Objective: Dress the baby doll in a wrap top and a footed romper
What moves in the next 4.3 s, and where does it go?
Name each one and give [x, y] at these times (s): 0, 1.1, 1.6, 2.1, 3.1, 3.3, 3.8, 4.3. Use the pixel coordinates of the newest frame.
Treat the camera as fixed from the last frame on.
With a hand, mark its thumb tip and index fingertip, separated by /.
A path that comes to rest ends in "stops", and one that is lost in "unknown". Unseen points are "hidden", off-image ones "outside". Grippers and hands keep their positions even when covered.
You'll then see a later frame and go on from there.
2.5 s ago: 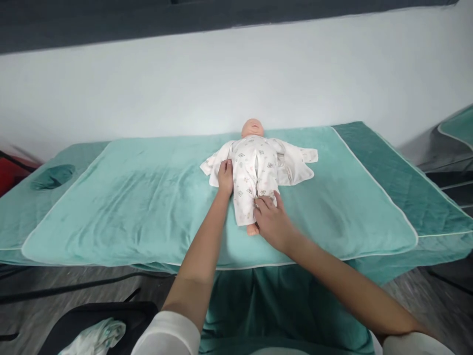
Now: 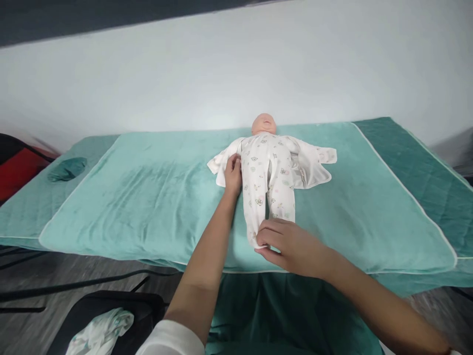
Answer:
white baby wrap top: [305, 162] [305, 162] [305, 162] [309, 159] [309, 160] [308, 161] [304, 164] [288, 160]
left hand: [238, 160]/[240, 155] [248, 167]/[249, 170] [262, 172]/[258, 163] [260, 189]/[258, 177] [250, 190]/[250, 198] [244, 186]/[248, 188] [241, 181]/[245, 183] [240, 181]/[244, 184]
right hand: [258, 248]/[263, 252] [284, 184]/[280, 184] [285, 185]/[280, 181] [286, 184]/[280, 176] unknown

